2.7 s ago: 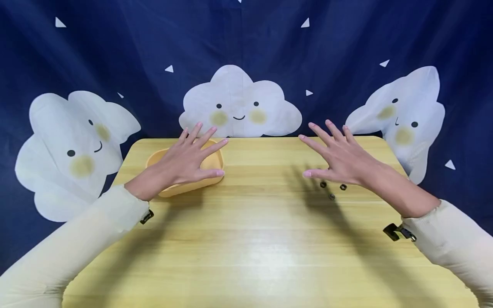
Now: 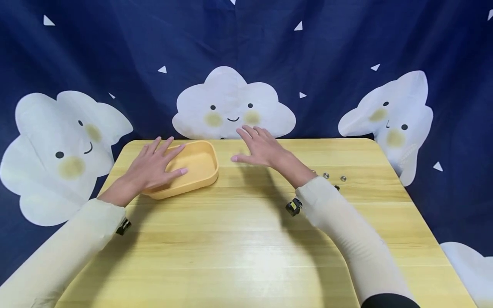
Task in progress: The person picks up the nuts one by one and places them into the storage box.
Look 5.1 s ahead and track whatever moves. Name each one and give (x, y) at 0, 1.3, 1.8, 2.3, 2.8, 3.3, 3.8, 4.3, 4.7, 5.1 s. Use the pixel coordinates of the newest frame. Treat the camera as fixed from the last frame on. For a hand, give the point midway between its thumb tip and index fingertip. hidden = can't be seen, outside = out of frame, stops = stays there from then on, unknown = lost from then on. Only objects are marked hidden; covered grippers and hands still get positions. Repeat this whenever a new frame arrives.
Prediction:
left hand: (182, 157) (168, 159) (163, 163) (157, 166) (146, 167) (138, 165) (137, 174) (138, 178) stops
right hand: (234, 143) (221, 152) (216, 155) (210, 156) (212, 156) (213, 158) (215, 163) (215, 165) stops

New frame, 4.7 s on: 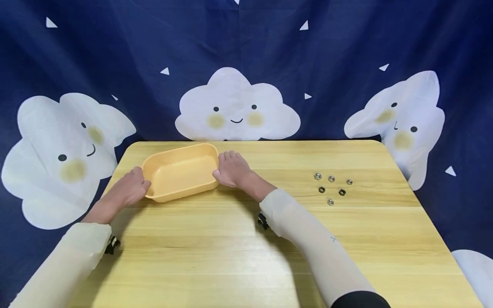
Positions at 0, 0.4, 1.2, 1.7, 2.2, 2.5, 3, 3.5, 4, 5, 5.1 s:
orange plastic storage box: (181, 173) (183, 173) (196, 177) (206, 179) (212, 180) (217, 181) (230, 183) (237, 185) (242, 187) (251, 189) (252, 190)
left hand: (141, 180) (143, 180) (156, 183) (165, 184) (172, 185) (177, 185) (189, 187) (194, 188) (198, 189) (209, 192) (210, 193)
right hand: (218, 167) (221, 170) (234, 176) (244, 179) (251, 181) (257, 183) (270, 186) (278, 190) (283, 193) (292, 195) (294, 196)

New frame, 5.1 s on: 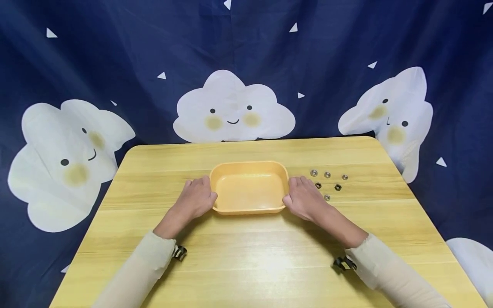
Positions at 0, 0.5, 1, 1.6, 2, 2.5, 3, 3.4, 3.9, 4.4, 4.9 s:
right hand: (290, 192) (291, 193) (288, 190) (294, 193) (306, 196) (319, 198) (325, 199) stops

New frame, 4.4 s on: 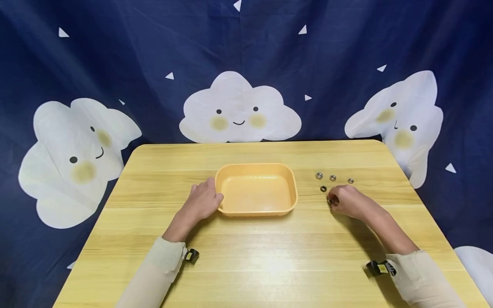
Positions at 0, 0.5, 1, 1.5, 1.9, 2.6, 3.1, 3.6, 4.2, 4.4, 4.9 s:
silver metal nut: (330, 202) (328, 200) (328, 193) (319, 182) (304, 176) (285, 174) (273, 174) (258, 175) (248, 175) (244, 175) (236, 180)
right hand: (331, 204) (328, 202) (329, 197) (319, 184) (305, 177) (287, 176) (274, 175) (259, 177) (247, 177) (243, 178) (235, 182)

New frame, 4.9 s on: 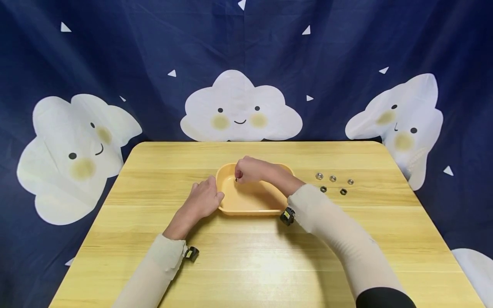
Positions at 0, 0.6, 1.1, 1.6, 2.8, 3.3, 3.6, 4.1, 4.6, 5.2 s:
right hand: (236, 181) (232, 182) (233, 182) (233, 183) (243, 180) (252, 179) (257, 177) (267, 174) (277, 170) (294, 169)

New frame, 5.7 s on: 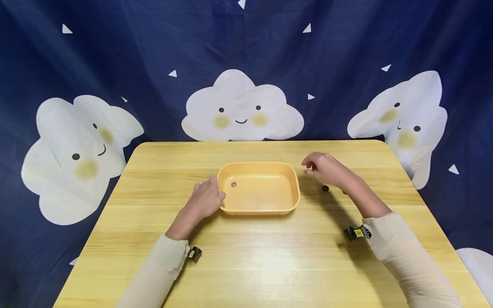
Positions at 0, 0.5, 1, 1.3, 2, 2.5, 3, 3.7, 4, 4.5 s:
right hand: (304, 168) (312, 170) (317, 172) (318, 174) (319, 176) (319, 176) stops

